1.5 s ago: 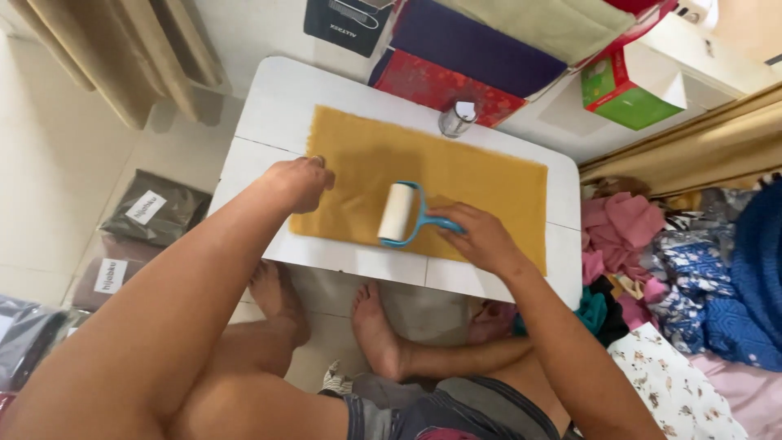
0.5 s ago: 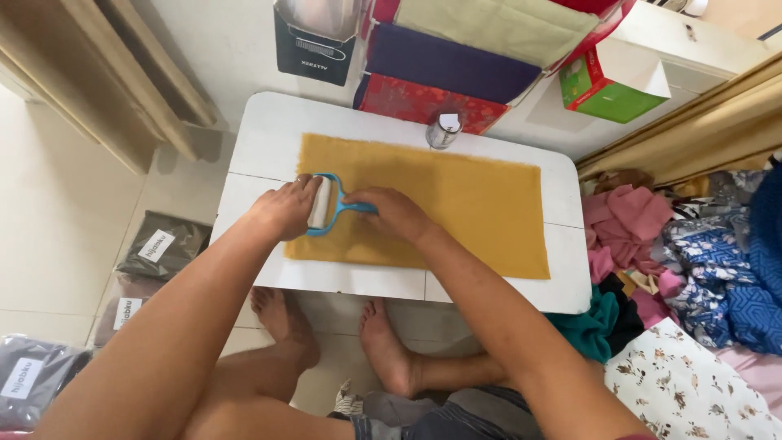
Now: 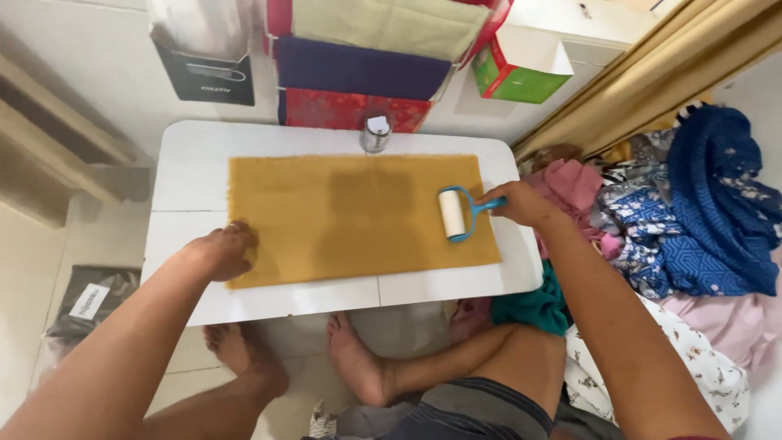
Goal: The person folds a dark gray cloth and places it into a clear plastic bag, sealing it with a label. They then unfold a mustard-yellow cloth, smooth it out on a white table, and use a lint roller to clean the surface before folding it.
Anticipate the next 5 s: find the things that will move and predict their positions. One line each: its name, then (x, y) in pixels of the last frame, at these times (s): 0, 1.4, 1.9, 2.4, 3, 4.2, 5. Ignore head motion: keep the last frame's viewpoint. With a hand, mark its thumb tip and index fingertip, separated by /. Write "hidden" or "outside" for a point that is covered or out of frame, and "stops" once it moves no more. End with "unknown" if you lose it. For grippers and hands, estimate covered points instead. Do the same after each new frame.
blue lint roller: (467, 210) (255, 181) (451, 185) (494, 237) (472, 162) (429, 166) (378, 177)
left hand: (246, 264)/(250, 242) (248, 267)/(236, 235) (253, 271)/(238, 247) (259, 263)/(258, 226) (252, 270)/(258, 236) (256, 273)/(258, 244) (262, 272)/(257, 251)
right hand: (489, 215)/(476, 204) (288, 182)/(267, 173) (477, 191)/(461, 179) (505, 251)/(501, 237) (479, 183)/(479, 165) (434, 180)/(435, 166) (383, 193)/(385, 176)

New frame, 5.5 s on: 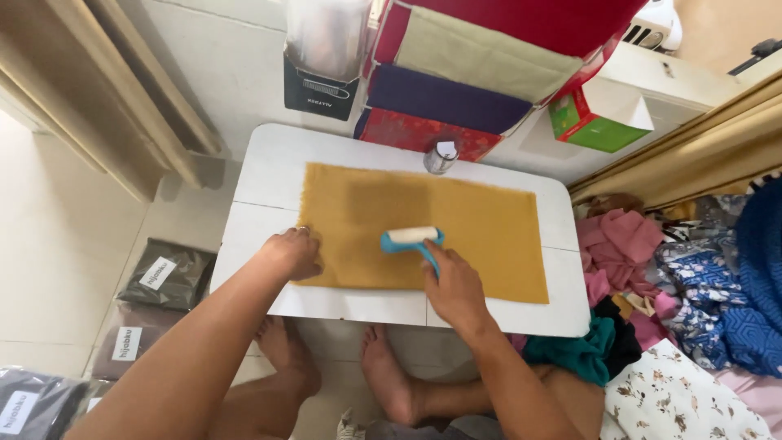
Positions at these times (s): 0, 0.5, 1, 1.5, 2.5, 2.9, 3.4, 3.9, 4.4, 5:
blue lint roller: (415, 243) (395, 170) (366, 236) (346, 164) (337, 240) (330, 259) (444, 262) (571, 282) (531, 235) (538, 243)
left hand: (316, 270)/(310, 255) (312, 269)/(308, 259) (306, 274)/(305, 264) (309, 280)/(306, 264) (285, 207)/(285, 205) (303, 212)/(305, 202) (299, 266)/(313, 235) (302, 269)/(311, 238) (314, 274)/(320, 246) (318, 269)/(323, 248)
right hand: (429, 265)/(427, 242) (398, 187)/(400, 170) (375, 251)/(373, 231) (352, 176)/(355, 163) (333, 271)/(342, 246) (358, 283)/(342, 261) (477, 274)/(458, 265) (595, 300)/(580, 281) (536, 253)/(538, 236) (535, 270)/(539, 251)

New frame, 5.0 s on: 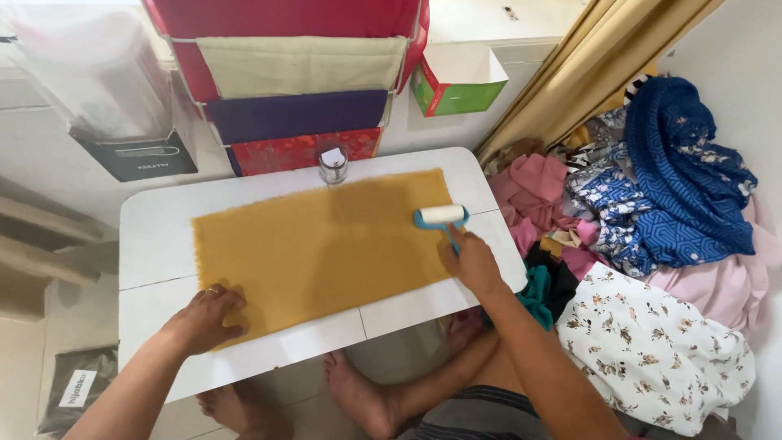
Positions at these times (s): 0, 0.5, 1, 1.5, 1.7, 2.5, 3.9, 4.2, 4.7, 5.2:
blue lint roller: (444, 221) (450, 259) (300, 293) (300, 284) (395, 253) (362, 244) (426, 209) (320, 229) (252, 234) (425, 191)
left hand: (237, 331)/(238, 306) (219, 318)/(222, 302) (191, 301)/(202, 279) (214, 327)/(218, 293) (220, 332)/(221, 304) (204, 318)/(200, 276) (219, 321)/(217, 285) (222, 320)/(214, 280) (227, 328)/(223, 308) (225, 329)/(221, 310)
right hand: (449, 249)/(448, 228) (480, 269)/(458, 250) (322, 295)/(301, 288) (329, 283)/(308, 273) (419, 255)/(403, 243) (374, 246)/(355, 233) (442, 209)/(425, 197) (334, 224)/(322, 218) (266, 229)/(244, 218) (445, 184)/(427, 176)

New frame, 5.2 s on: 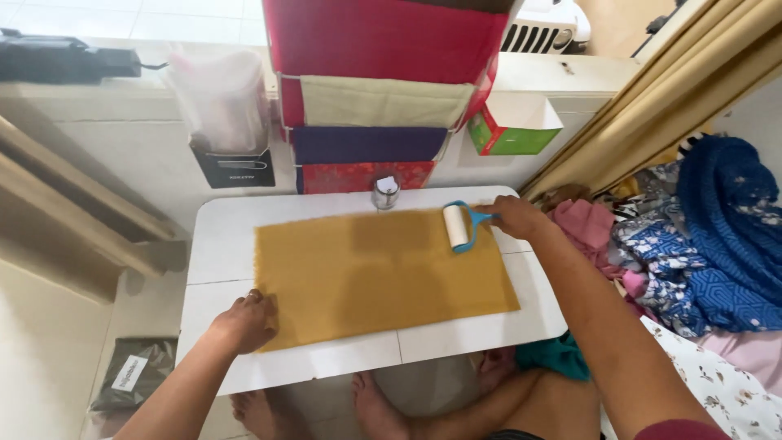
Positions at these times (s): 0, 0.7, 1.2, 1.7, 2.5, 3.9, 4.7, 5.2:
blue lint roller: (466, 224) (545, 100) (538, 114) (539, 123) stops
mustard-yellow cloth: (382, 273) (382, 273) (382, 273) (382, 273) (391, 275) (434, 249) (400, 278) (401, 269)
left hand: (269, 332)/(267, 313) (276, 297)/(273, 290) (282, 295)/(283, 278) (296, 295)/(294, 277) (292, 248)/(298, 213) (268, 223)/(266, 209) (288, 322)/(291, 302) (283, 337)/(295, 264)
right hand: (491, 220)/(473, 210) (579, 134)/(591, 104) (544, 132)/(586, 87) (556, 208)/(556, 206) (462, 219)/(447, 193) (575, 217)/(571, 201) (499, 297)/(494, 287) (498, 310)/(472, 252)

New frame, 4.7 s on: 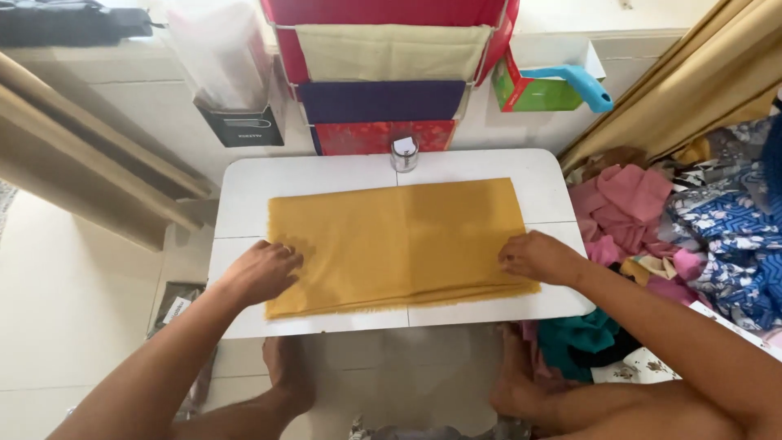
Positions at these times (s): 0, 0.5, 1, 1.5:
left hand: (292, 284)/(296, 266) (290, 297)/(304, 230) (302, 282)/(298, 222) (286, 225)/(297, 211)
right hand: (505, 272)/(501, 261) (505, 285)/(483, 225) (497, 265)/(486, 203) (567, 88)/(602, 65)

